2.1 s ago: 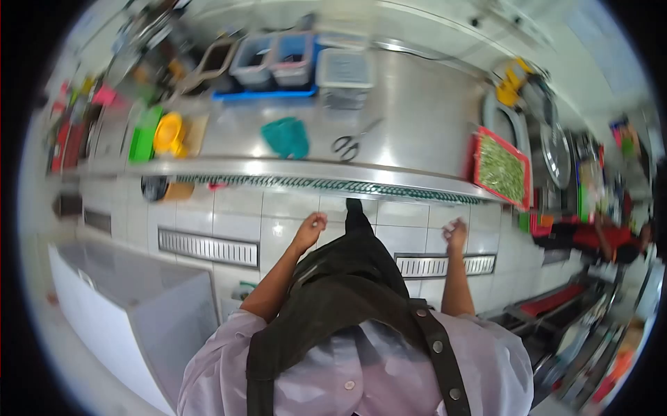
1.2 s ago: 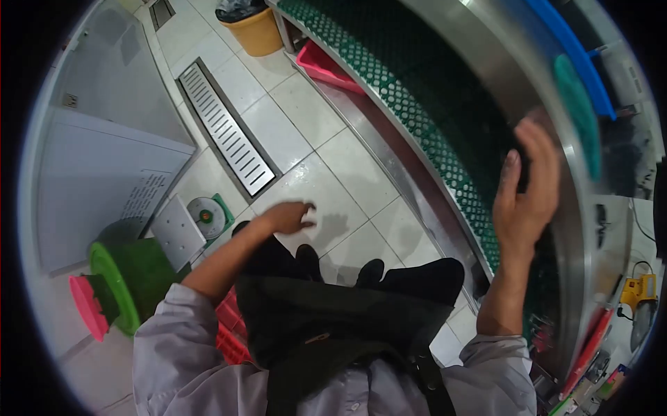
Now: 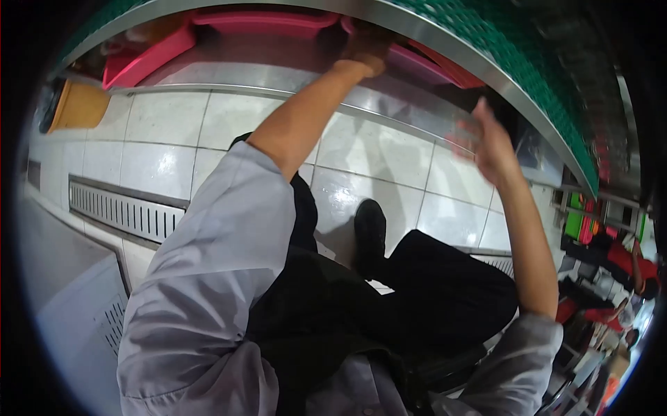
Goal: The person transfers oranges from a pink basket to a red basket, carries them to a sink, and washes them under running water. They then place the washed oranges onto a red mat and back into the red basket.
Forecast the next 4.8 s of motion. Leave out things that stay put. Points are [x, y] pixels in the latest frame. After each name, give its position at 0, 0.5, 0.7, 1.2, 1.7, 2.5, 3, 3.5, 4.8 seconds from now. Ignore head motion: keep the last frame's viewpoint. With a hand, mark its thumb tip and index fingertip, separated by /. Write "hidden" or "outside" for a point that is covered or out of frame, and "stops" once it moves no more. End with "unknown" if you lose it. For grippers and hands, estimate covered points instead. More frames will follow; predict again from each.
large pink plastic basket: [401, 54] [386, 67] [391, 74] [415, 86] [424, 88] [421, 87] [419, 89] [417, 88] [393, 87]
small red plastic basket: [448, 67] [450, 94] [457, 114] [464, 210] [436, 206] [435, 198] stops
left hand: [385, 51]/[397, 39] [374, 103]/[385, 92] [373, 114]/[385, 102] [375, 116]/[385, 104] [381, 117]/[389, 103] [379, 116]/[389, 102] [380, 115]/[390, 103] [375, 113]/[388, 102] [346, 128]/[346, 114]
right hand: [477, 105]/[475, 111] [487, 115]/[478, 110] [497, 159]/[489, 142] [472, 263]/[478, 245] [446, 253]/[454, 244] [415, 213]/[432, 200] [432, 191]/[446, 179] [452, 191]/[462, 189] [446, 151]/[439, 144]

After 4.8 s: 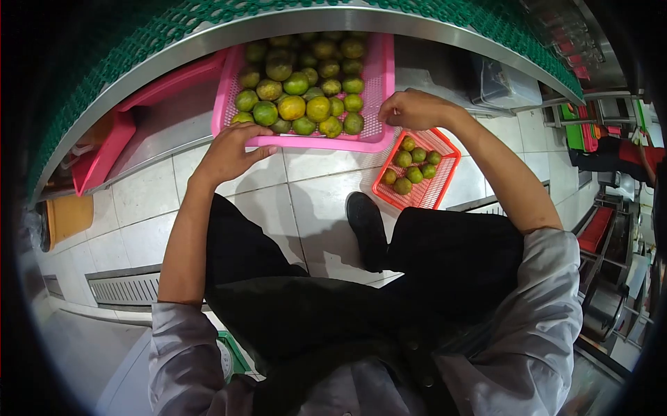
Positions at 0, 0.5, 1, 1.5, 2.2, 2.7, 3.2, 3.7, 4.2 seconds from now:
large pink plastic basket: [304, 85] [300, 89] [303, 88] [303, 88] [303, 88] [303, 88] [295, 98] [292, 107] [294, 106]
yellow orange: [292, 107] [292, 107] [292, 107] [292, 107] [300, 105] [414, 179] hidden hidden hidden
yellow-green orange: [318, 108] [286, 110] [422, 144] hidden hidden hidden hidden hidden hidden
left hand: [272, 148]/[268, 134] [233, 131]/[233, 125] [247, 112]/[247, 105] [253, 108]/[259, 96] [271, 94]/[276, 56] [310, 95]/[309, 70] [343, 148]/[334, 120] [327, 181]/[328, 176] [331, 181]/[333, 172]
right hand: [389, 122]/[380, 117] [293, 128]/[279, 100] [399, 147]/[402, 151] [374, 144]/[387, 147] [307, 120]/[293, 93] [418, 195]/[416, 181] [415, 69]/[416, 73] [314, 21]/[313, 15] [295, 24]/[294, 13]

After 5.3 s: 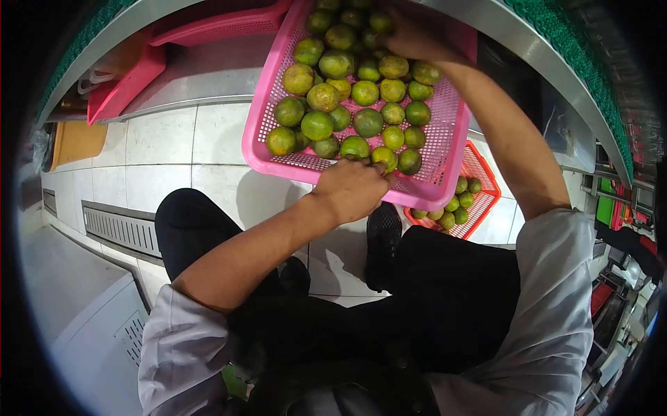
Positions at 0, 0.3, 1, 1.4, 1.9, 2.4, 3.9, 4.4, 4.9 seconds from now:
handful of green oranges: [381, 25] [380, 25] [395, 28] [522, 128] hidden hidden hidden hidden hidden
handful of green oranges: hidden hidden hidden hidden hidden hidden [433, 58] [485, 167] hidden
left hand: [373, 198]/[380, 180] [372, 200]/[380, 179] [373, 201]/[385, 175] [364, 170]/[375, 133] [326, 120]/[332, 89] [292, 128]/[297, 101] [385, 69]/[398, 44] [432, 71]/[427, 42] [484, 202]/[498, 177]
right hand: [389, 36]/[391, 11] [381, 35]/[394, 5] [385, 33]/[398, 6] [523, 113]/[502, 110] [471, 109]/[472, 121] [382, 67]/[393, 43] [433, 72]/[425, 59] [481, 167]/[481, 166] [479, 178]/[482, 167]

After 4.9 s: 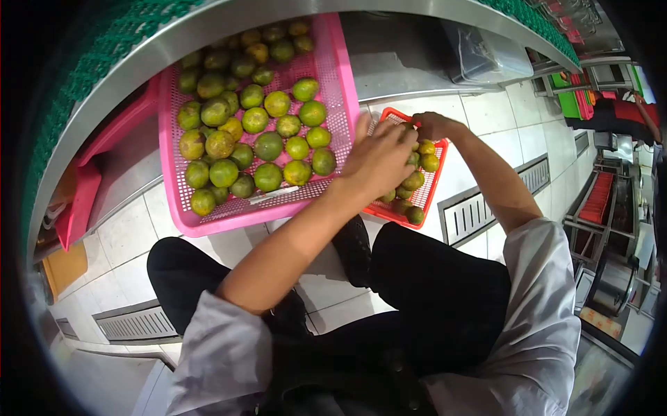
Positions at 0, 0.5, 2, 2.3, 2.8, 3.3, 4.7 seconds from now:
handful of green oranges: [308, 102] [304, 98] [409, 142] hidden hidden hidden hidden
handful of green oranges: hidden hidden [314, 124] [314, 124] [309, 113] [417, 166] hidden
small green orange: [268, 177] [268, 177] [268, 177] [268, 177] [269, 177] [417, 221] hidden
left hand: [410, 164]/[413, 133] [191, 172]/[185, 152] [395, 172]/[380, 145] [388, 249]/[394, 244] [289, 157]/[293, 133] [419, 232]/[413, 208] [292, 201]/[291, 191]
right hand: [412, 138]/[412, 125] [280, 106]/[283, 89] [421, 150]/[400, 144] [322, 87]/[302, 79] [332, 129]/[299, 110] [432, 183]/[414, 165] [267, 101]/[257, 69]

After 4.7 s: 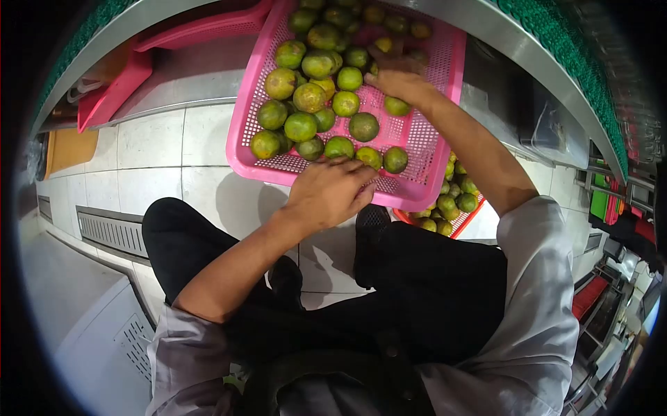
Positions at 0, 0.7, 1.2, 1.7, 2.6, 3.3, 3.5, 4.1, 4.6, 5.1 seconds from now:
small red plastic basket: [443, 192] [443, 192] [443, 192] [437, 194] [460, 225] hidden hidden hidden hidden hidden
handful of yellow and green oranges: [384, 50] [422, 94] [464, 182] hidden hidden hidden hidden hidden hidden hidden
green orange: [397, 104] [431, 174] [454, 237] hidden hidden hidden hidden hidden hidden hidden
left hand: [370, 187]/[369, 176] [395, 151]/[397, 125] [457, 250]/[466, 222] [388, 222]/[390, 215] [448, 211]/[449, 196] unknown
right hand: [368, 80]/[372, 47] [415, 110]/[407, 92] [457, 186]/[459, 172] [460, 215]/[461, 210] [470, 259]/[474, 251] unknown

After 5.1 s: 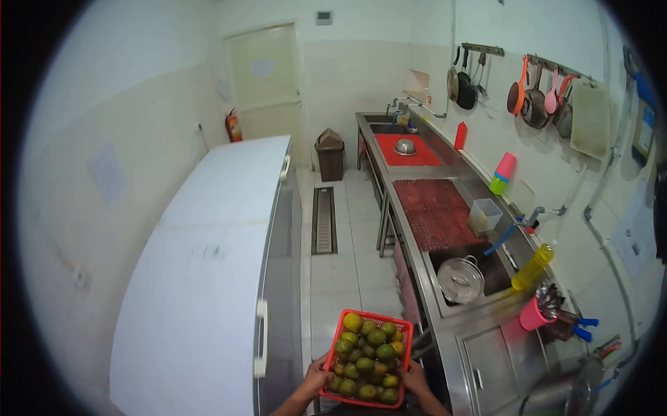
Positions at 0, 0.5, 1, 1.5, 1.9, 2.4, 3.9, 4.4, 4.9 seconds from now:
small red plastic basket: [367, 358] [345, 229] [350, 158] [362, 128] [378, 128] [387, 139] [385, 147] stops
left hand: [332, 379]/[337, 352] [326, 239]/[323, 226] [332, 160]/[336, 154] [350, 123]/[355, 120] [369, 120]/[374, 120] [380, 131]/[382, 131] [389, 139]/[392, 140] [390, 138]/[393, 137] [384, 133]/[385, 136]
right hand: [398, 366]/[397, 359] [371, 232]/[369, 229] [365, 164]/[364, 162] [371, 136]/[371, 136] [383, 135]/[385, 136] [388, 144]/[391, 146] [393, 140]/[391, 141] [390, 142]/[389, 142] [389, 135]/[387, 136]

